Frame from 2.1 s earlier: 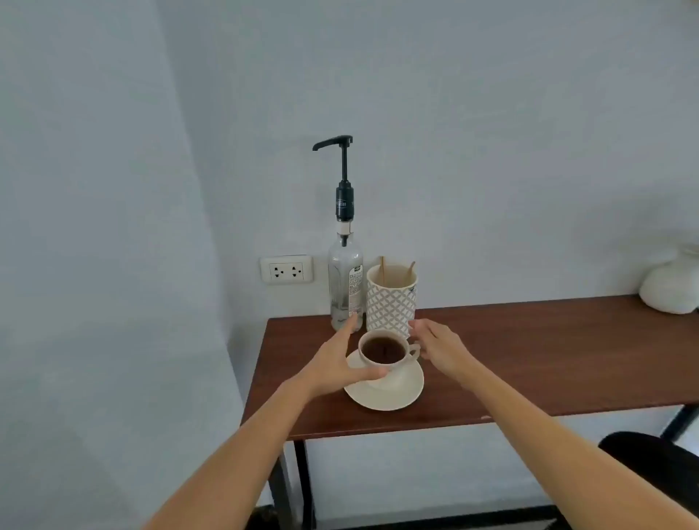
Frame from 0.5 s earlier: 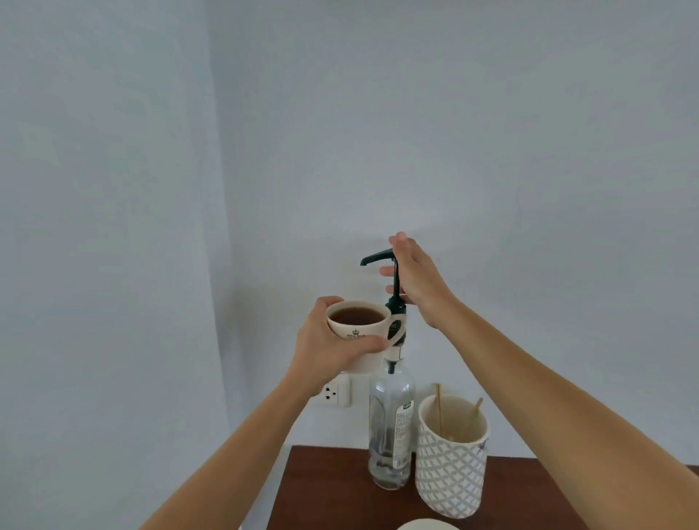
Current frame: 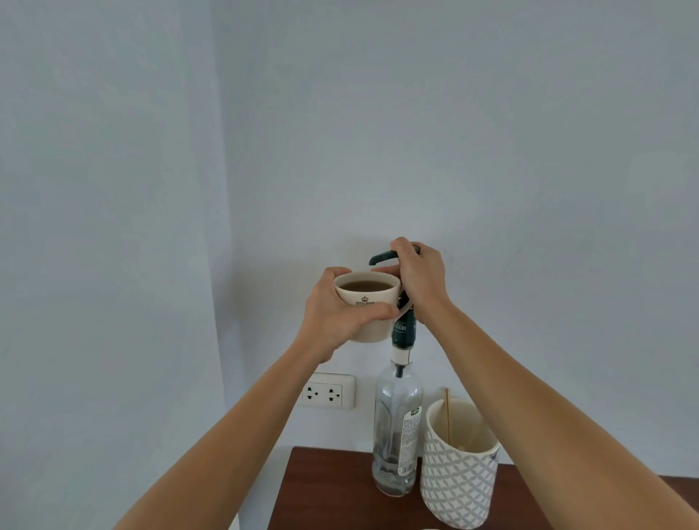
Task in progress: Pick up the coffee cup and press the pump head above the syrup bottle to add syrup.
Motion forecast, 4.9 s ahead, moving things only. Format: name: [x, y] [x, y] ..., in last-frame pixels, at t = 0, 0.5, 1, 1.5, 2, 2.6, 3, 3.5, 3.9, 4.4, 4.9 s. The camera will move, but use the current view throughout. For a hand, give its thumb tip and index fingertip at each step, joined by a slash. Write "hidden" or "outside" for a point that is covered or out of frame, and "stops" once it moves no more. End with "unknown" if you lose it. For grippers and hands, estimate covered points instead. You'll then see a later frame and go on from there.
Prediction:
white coffee cup: [368, 304] [366, 301] [368, 302] [367, 303] [368, 300] [369, 301] [369, 303] [368, 308] [382, 376] outside outside
left hand: [398, 311]/[359, 277] [397, 307]/[360, 274] [399, 308]/[360, 274] [398, 309]/[360, 274] [401, 304]/[361, 269] [402, 305]/[362, 270] [402, 306]/[362, 272] [400, 313]/[361, 277] [415, 404]/[377, 342] outside/[440, 508] outside
right hand: [394, 250]/[388, 262] [398, 249]/[383, 264] [400, 252]/[386, 267] [402, 255]/[396, 270] [400, 245]/[384, 262] [400, 248]/[389, 264] [402, 254]/[400, 272] [402, 237]/[400, 255] [431, 348]/[413, 348] outside/[469, 524] outside

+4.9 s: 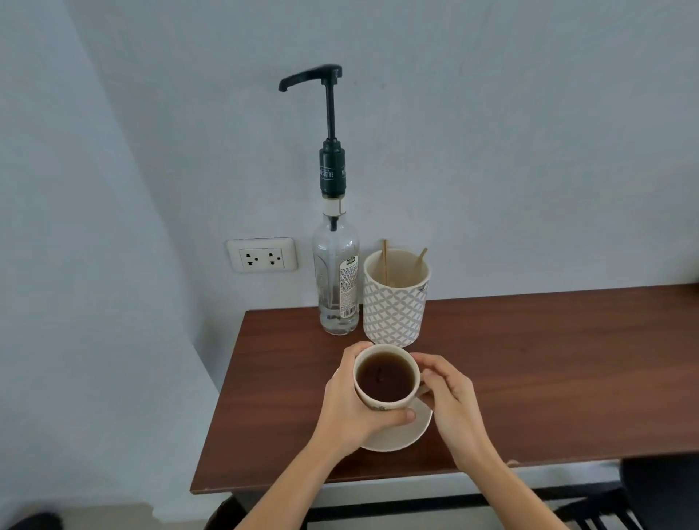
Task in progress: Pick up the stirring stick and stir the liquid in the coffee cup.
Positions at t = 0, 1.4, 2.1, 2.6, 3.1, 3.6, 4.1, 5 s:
wooden stirring stick: hidden [385, 346] [382, 362] [402, 340] [392, 363] [389, 352] [397, 357] [433, 346]
left hand: [417, 420]/[388, 348] [411, 423]/[375, 347] stops
right hand: [428, 373]/[404, 361] [393, 308]/[394, 330] [395, 317]/[394, 347] [406, 300]/[410, 326] [404, 309]/[404, 342] [408, 301]/[405, 332] [402, 304]/[403, 336] [474, 288]/[453, 317]

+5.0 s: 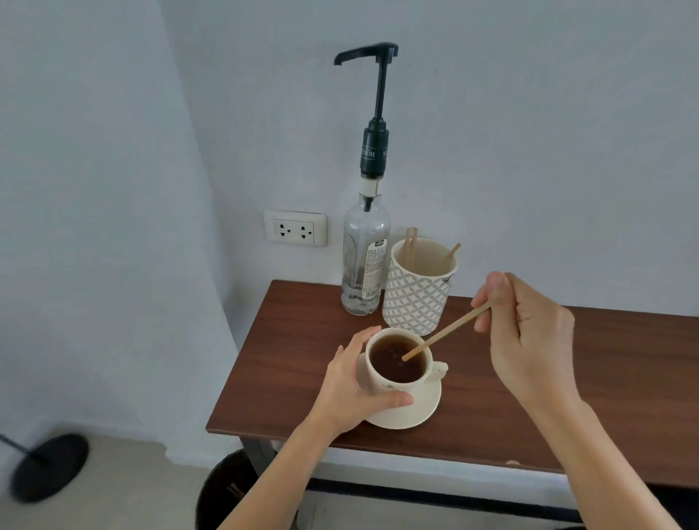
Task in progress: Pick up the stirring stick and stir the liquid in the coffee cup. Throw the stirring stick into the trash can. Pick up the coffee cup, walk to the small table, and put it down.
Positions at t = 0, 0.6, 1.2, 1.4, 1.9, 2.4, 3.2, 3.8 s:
white coffee cup: [398, 365] [398, 365] [398, 365] [398, 365] [398, 365] [398, 365] [395, 364] [398, 386]
white saucer: [398, 391] [398, 391] [398, 391] [398, 391] [398, 391] [398, 391] [392, 389] [393, 412]
wooden stirring stick: [452, 328] [311, 327] [174, 420] [149, 434] hidden hidden hidden hidden
left hand: [416, 399]/[391, 327] [154, 313]/[137, 300] [155, 322]/[132, 300] [155, 320]/[134, 298] [179, 308]/[167, 279] [391, 394]/[369, 321] [389, 402]/[370, 329] [378, 426]/[369, 352]
right hand: [503, 278]/[477, 305] [411, 304]/[367, 323] [187, 409]/[183, 414] [190, 407]/[195, 408] [231, 361]/[229, 361] [450, 368]/[441, 352] [447, 365]/[435, 355] [423, 421]/[435, 412]

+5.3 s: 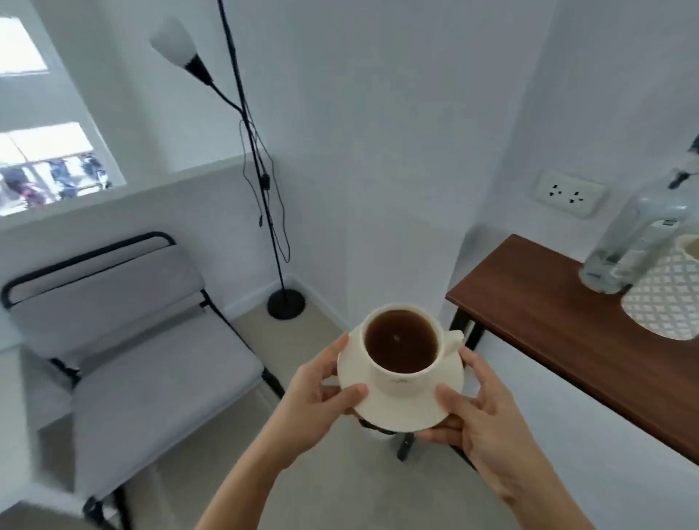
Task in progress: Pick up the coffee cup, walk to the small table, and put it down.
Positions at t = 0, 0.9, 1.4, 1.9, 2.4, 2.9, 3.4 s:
white coffee cup: [402, 349] outside outside outside outside outside outside
white saucer: [401, 378] outside outside outside outside outside outside
left hand: [361, 387]/[353, 333] outside outside outside outside outside outside
right hand: [436, 392]/[445, 346] outside outside outside outside outside outside

